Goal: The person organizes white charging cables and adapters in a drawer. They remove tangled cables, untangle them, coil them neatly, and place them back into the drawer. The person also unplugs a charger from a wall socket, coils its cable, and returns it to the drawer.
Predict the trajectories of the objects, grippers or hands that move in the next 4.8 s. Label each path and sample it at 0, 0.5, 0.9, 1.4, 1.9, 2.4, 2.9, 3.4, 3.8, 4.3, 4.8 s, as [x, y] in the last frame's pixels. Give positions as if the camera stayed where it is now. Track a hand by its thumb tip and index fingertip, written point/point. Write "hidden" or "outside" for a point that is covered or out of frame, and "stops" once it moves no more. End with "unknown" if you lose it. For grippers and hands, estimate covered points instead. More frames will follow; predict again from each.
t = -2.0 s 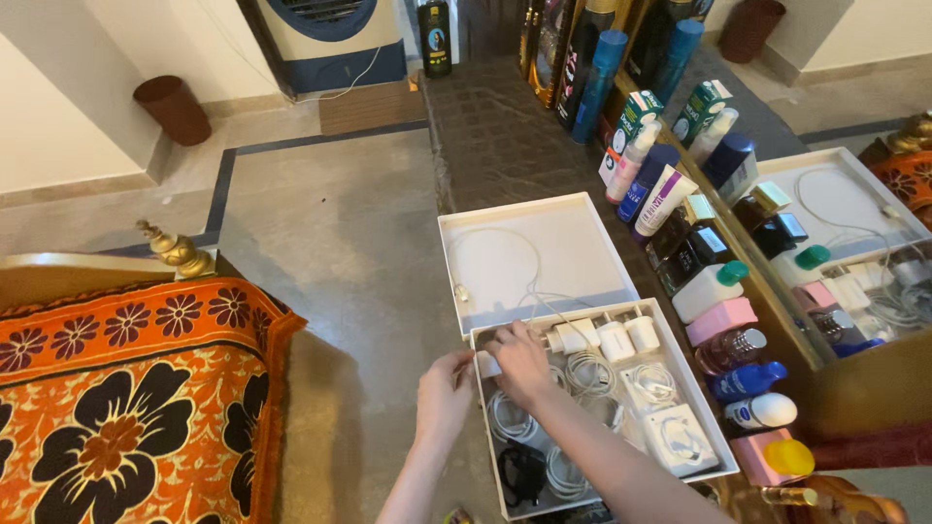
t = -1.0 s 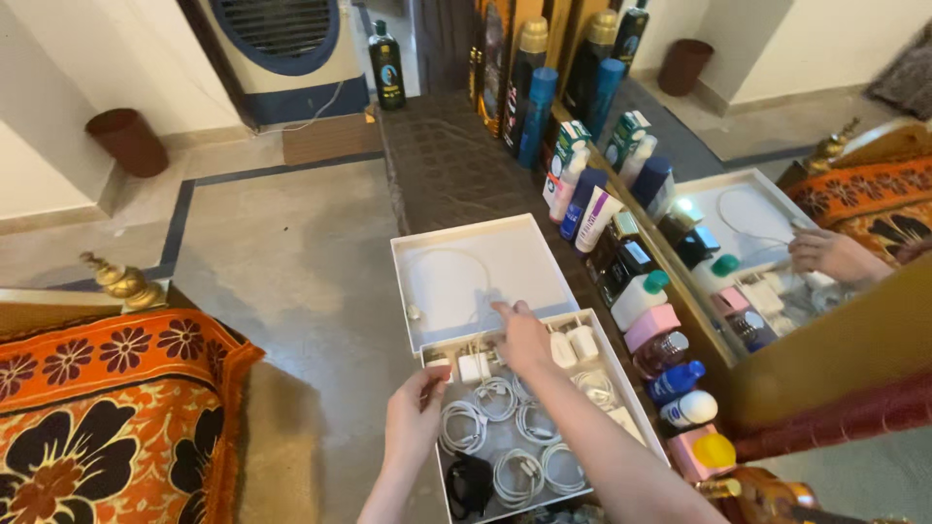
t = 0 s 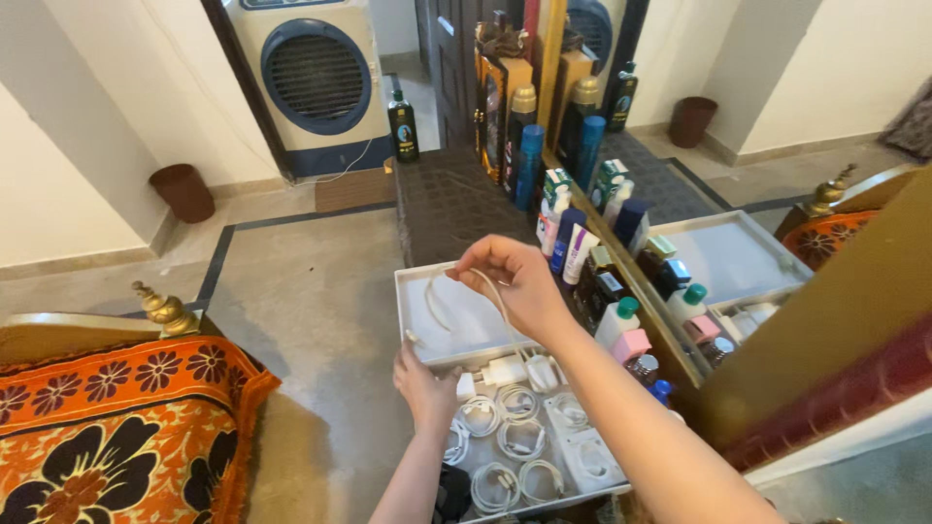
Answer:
off-white charging cable: [466, 284] [559, 189] [525, 383] [518, 451] outside outside outside outside [523, 523] [532, 490] [516, 506]
grey patterned cloth: [561, 517] [561, 517] [561, 517] [561, 517] outside outside outside outside outside outside outside
left hand: [457, 370]/[406, 339] [435, 364]/[448, 391] [484, 407]/[497, 404] [489, 461]/[468, 434] [487, 498]/[475, 474] outside/[481, 511] outside outside/[499, 522] [497, 512]/[514, 507] [515, 518]/outside outside
right hand: [462, 276]/[463, 269] [657, 194]/[664, 186] [557, 339]/[556, 332] [567, 415]/[552, 394] outside/[546, 520] outside outside outside [553, 514]/[545, 509] [543, 480]/[543, 462] [550, 458]/[555, 431]

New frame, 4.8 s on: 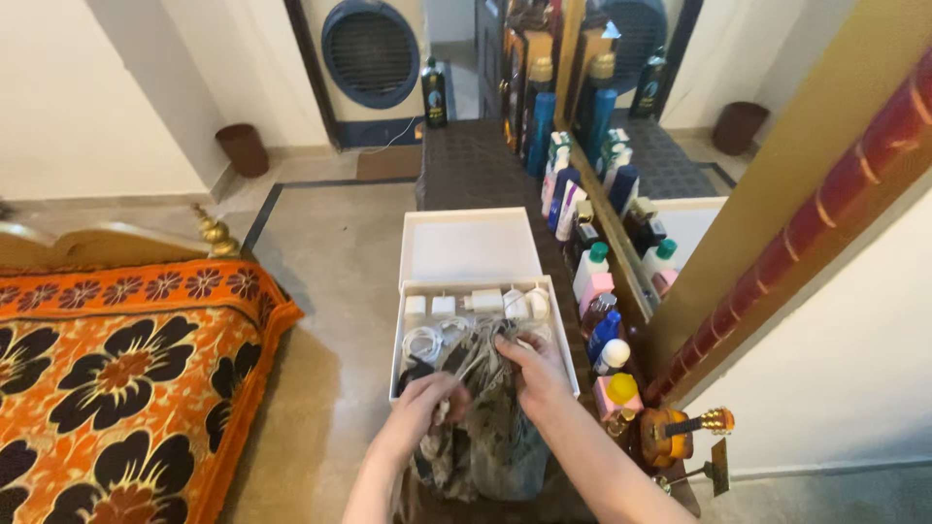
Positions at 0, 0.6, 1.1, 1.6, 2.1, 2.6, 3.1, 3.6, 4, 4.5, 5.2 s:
off-white charging cable: [466, 371] [462, 358] [432, 339] [416, 328] [383, 361] [433, 314] [450, 294] [459, 307] [490, 278] [438, 299] [414, 300]
grey patterned cloth: [488, 415] [486, 411] [452, 406] [453, 408] [434, 406] [436, 404] [465, 390] [484, 379] [491, 385] [481, 389] [434, 400]
left hand: [450, 376]/[462, 397] [437, 354]/[436, 384] [430, 319]/[437, 355] [367, 318]/[366, 341] [324, 312]/[375, 351] [427, 319]/[431, 322] [428, 289]/[424, 269] [434, 305]/[447, 298] [464, 274]/[452, 279] [387, 290]/[371, 281] [397, 285]/[395, 311]
right hand: [500, 343]/[511, 331] [516, 332]/[525, 318] [455, 329]/[479, 311] [481, 324]/[496, 315] [444, 332]/[471, 312] [440, 327]/[468, 305] [478, 294]/[494, 284] [513, 278]/[527, 268] [491, 291]/[512, 276] [514, 286]/[515, 280] [443, 300]/[463, 294]

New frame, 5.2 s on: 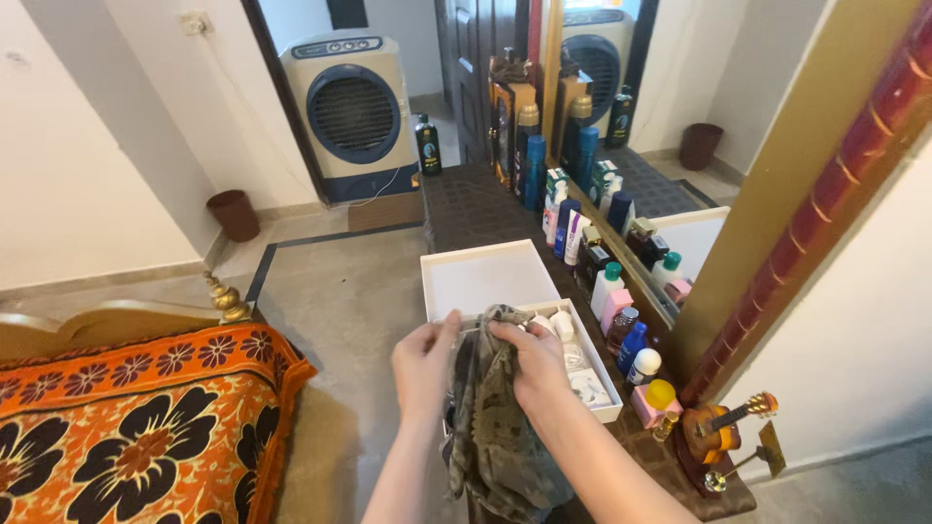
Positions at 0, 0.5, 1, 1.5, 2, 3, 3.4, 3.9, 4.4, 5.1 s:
off-white charging cable: [469, 330] [463, 376] [477, 349] [495, 347] [541, 324] [536, 327] [523, 332] [518, 338] [466, 352] [419, 392]
grey patterned cloth: [498, 422] [501, 429] [479, 446] [509, 427] [541, 412] [546, 411] [544, 415] [530, 421] [532, 464] [522, 485]
left hand: [456, 317]/[453, 342] [430, 376]/[412, 403] [466, 368]/[458, 398] [463, 366]/[450, 392] [533, 311]/[530, 345] [517, 321]/[516, 348] [507, 331]/[504, 359] [512, 340]/[512, 361] [465, 351]/[460, 349] [360, 396]/[428, 396]
right hand: [495, 327]/[510, 320] [512, 329]/[528, 323] [481, 354]/[512, 354] [521, 327]/[554, 329] [552, 315]/[579, 310] [583, 303]/[582, 291] [554, 323]/[556, 309] [533, 334]/[541, 321] [536, 368]/[546, 350] [450, 401]/[442, 403]

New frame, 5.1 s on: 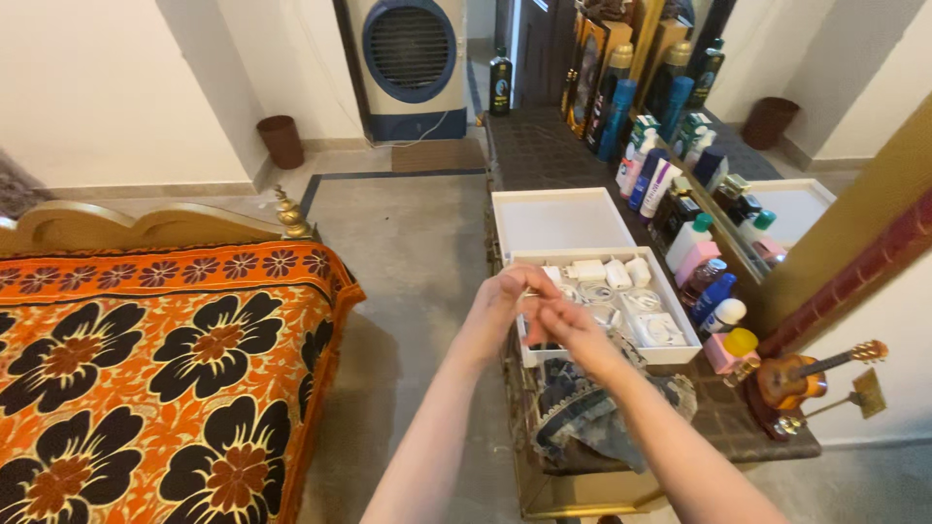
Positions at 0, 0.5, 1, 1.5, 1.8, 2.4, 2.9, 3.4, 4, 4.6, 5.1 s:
off-white charging cable: [530, 297] [537, 310] [512, 271] [555, 300] [573, 285] [551, 271] [500, 264] [523, 298] [548, 301] [592, 260] [645, 283]
left hand: [505, 281]/[550, 297] [504, 373]/[531, 285] [459, 224]/[479, 259] [548, 261]/[564, 271] [555, 247]/[572, 304] [539, 255]/[554, 278] [496, 239]/[496, 215] [517, 290]/[519, 304] [525, 272]/[557, 285] [593, 234]/[613, 220] [641, 261]/[640, 272]
right hand: [545, 314]/[535, 316] [556, 277]/[549, 275] [548, 277]/[538, 293] [552, 314]/[556, 307] [575, 289]/[586, 274] [562, 252]/[560, 263] [519, 295]/[508, 299] [532, 297]/[538, 299] [556, 277]/[541, 281] [603, 265]/[591, 267] [655, 279]/[659, 278]

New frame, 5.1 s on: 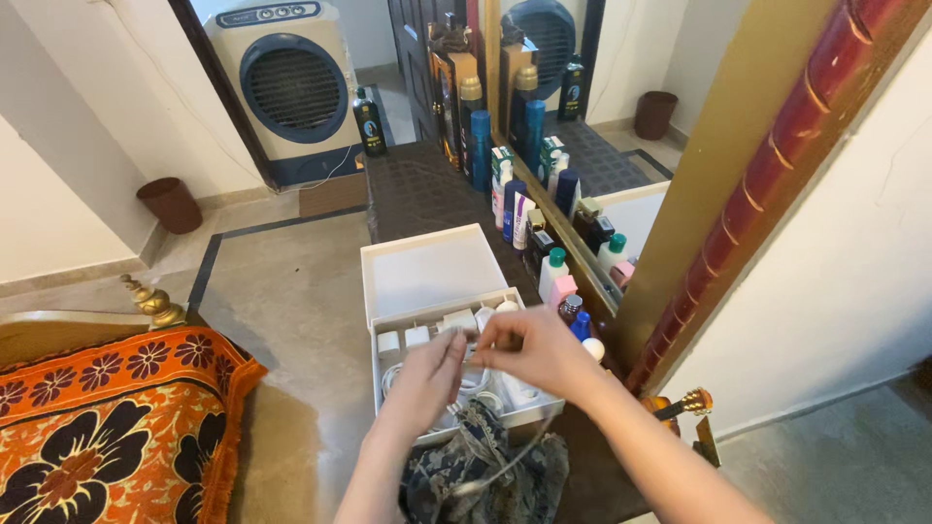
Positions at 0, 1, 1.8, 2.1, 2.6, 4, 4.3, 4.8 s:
off-white charging cable: [472, 364] [477, 364] [350, 408] [330, 413] [304, 435] [505, 433] [502, 412] [501, 392]
left hand: [461, 340]/[473, 346] [458, 341]/[479, 346] [333, 379]/[346, 422] [272, 391]/[317, 396] [339, 433]/[347, 430] [487, 384]/[491, 415] [484, 367]/[495, 392] [479, 369]/[487, 381]
right hand: [477, 360]/[486, 355] [475, 328]/[468, 334] [373, 384]/[377, 397] [361, 398]/[352, 414] [333, 491]/[339, 491] [531, 387]/[532, 380] [517, 383]/[505, 381] [502, 408]/[487, 370]

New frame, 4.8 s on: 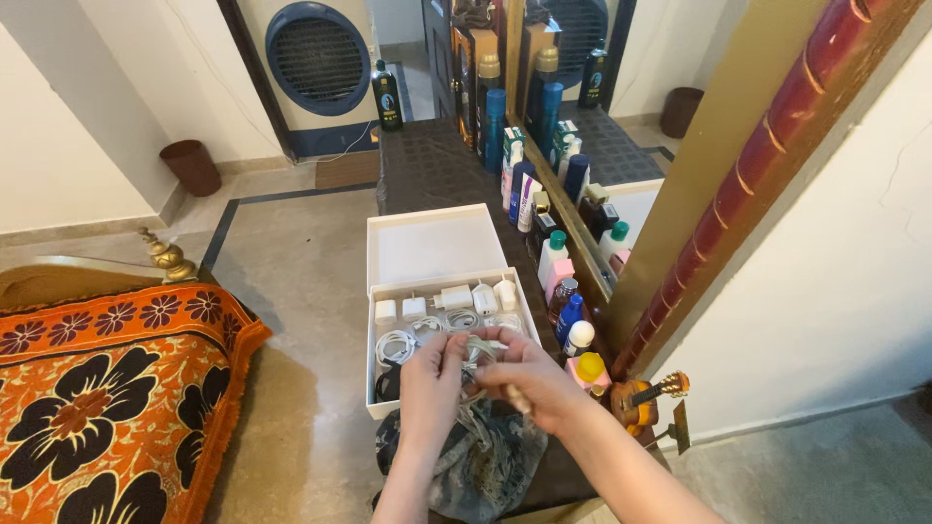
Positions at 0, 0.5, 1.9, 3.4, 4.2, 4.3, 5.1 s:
off-white charging cable: [481, 361] [397, 357] [278, 373] [424, 338] [487, 351] [486, 350] [469, 350]
left hand: [460, 336]/[468, 350] [375, 319]/[387, 340] [274, 328]/[288, 342] [429, 301]/[433, 304] [441, 345]/[450, 346] [440, 354]/[446, 337] [451, 345]/[441, 324]
right hand: [479, 375]/[470, 339] [413, 375]/[418, 340] [321, 370]/[319, 358] [451, 363]/[435, 309] [508, 354]/[500, 325] [506, 355]/[498, 324] [484, 362]/[476, 335]

